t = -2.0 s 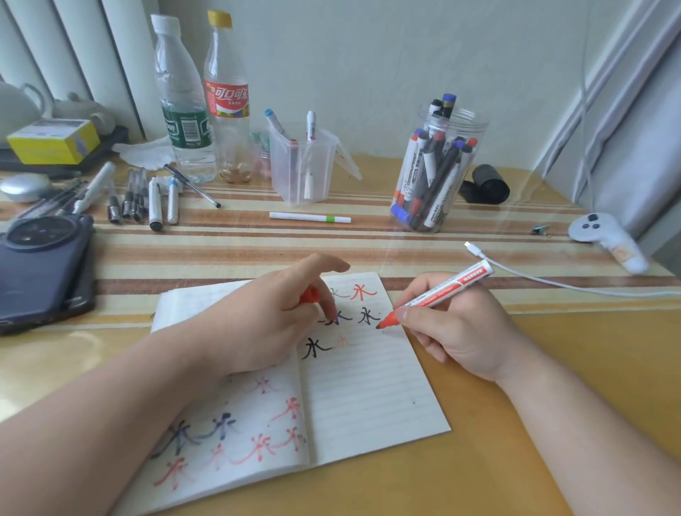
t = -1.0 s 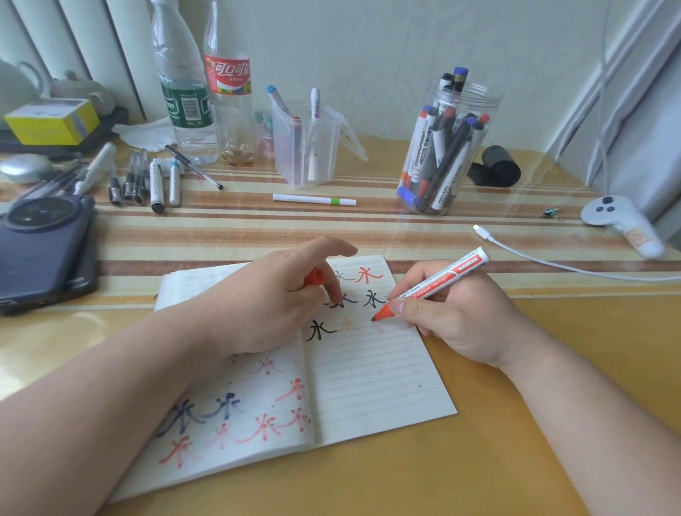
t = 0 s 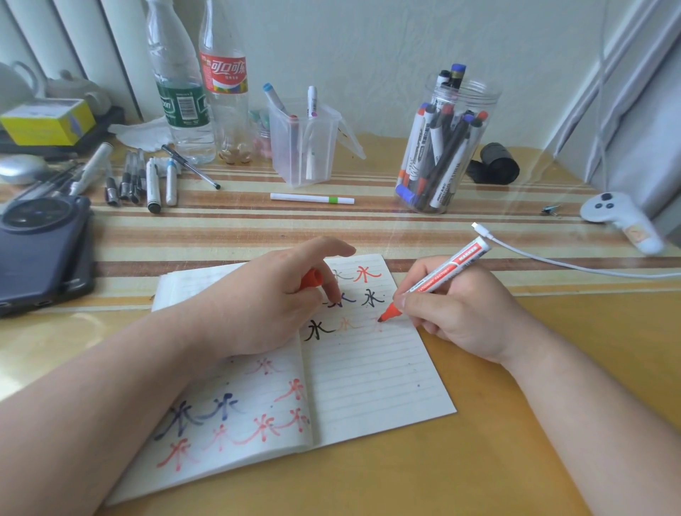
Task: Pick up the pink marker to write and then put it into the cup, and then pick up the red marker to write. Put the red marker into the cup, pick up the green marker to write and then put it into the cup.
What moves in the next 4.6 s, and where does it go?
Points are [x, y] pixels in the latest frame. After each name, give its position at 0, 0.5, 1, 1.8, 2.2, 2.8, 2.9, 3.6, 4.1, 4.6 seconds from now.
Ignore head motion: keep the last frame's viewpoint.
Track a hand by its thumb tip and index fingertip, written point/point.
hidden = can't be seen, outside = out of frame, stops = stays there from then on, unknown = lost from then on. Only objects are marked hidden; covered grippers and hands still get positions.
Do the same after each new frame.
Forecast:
red whiteboard marker: [437, 278] [461, 258] [429, 276] [393, 264] [371, 283] [369, 264] [380, 247] [501, 10] [461, 102] [470, 90]
red marker cap: [311, 279] [315, 280] [324, 285] [333, 267] [324, 262] [309, 253] [322, 261] [469, 68] hidden hidden
left hand: [309, 289]/[358, 250] [315, 284]/[362, 248] [332, 292]/[370, 226] [361, 273]/[352, 269] [350, 237]/[335, 271] [356, 239]/[335, 260] [360, 257]/[339, 261] [351, 275]/[345, 273] [353, 276]/[345, 279] [327, 262]/[338, 258]
right hand: [400, 301]/[404, 308] [422, 281]/[425, 287] [414, 272]/[391, 274] [427, 239]/[378, 250] [391, 264]/[384, 286] [393, 262]/[397, 258] [406, 247]/[411, 242] outside [481, 66]/[469, 60] [356, 137]/[347, 135]

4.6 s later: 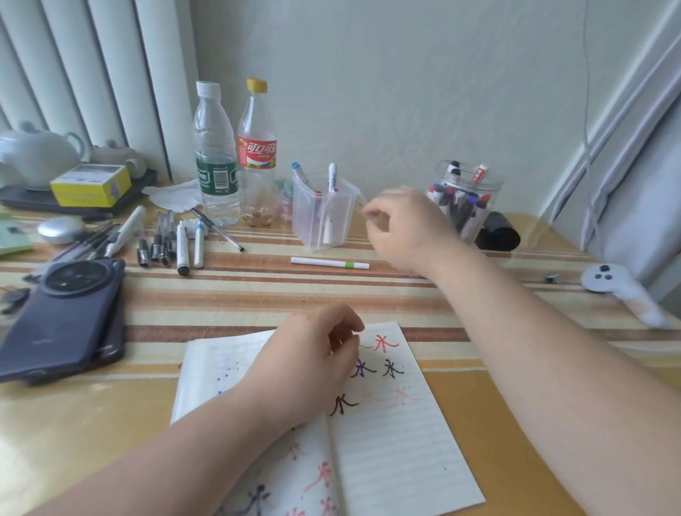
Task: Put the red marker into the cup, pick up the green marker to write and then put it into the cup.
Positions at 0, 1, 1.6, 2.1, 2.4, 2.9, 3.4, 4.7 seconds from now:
white marker with green band: [330, 263] [399, 318] [459, 297] [418, 377] [400, 381] [399, 381] [401, 392] [409, 382]
left hand: [351, 336]/[362, 332] [369, 343]/[349, 357] [336, 296]/[318, 352] [351, 327]/[329, 370] [356, 332]/[342, 373] [359, 337]/[347, 376] [361, 339]/[344, 377] [363, 342]/[346, 380]
right hand: [376, 216]/[367, 212] [378, 320]/[377, 332] [429, 289]/[439, 309] [380, 411]/[375, 413] [363, 406]/[368, 411] [363, 405]/[368, 412] [377, 431]/[375, 434] [370, 411]/[381, 421]

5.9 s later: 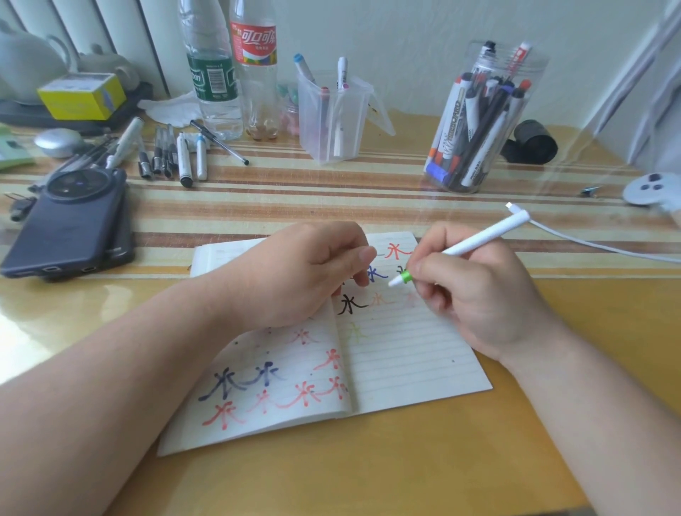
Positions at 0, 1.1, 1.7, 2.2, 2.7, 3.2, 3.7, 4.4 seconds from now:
white marker with green band: [461, 248] [447, 247] [424, 231] [398, 273] [399, 273] [407, 231] outside hidden
left hand: [367, 247]/[363, 274] [385, 264]/[383, 268] [382, 256]/[381, 249] [398, 358]/[417, 284] [402, 361]/[394, 261] [379, 279]/[354, 266] [367, 244]/[364, 237] [367, 242]/[360, 247]
right hand: [416, 271]/[421, 278] [401, 256]/[401, 259] [444, 215]/[445, 212] [395, 242]/[402, 207] [387, 244]/[396, 204] [434, 213]/[448, 169] outside [514, 44]/[499, 87]

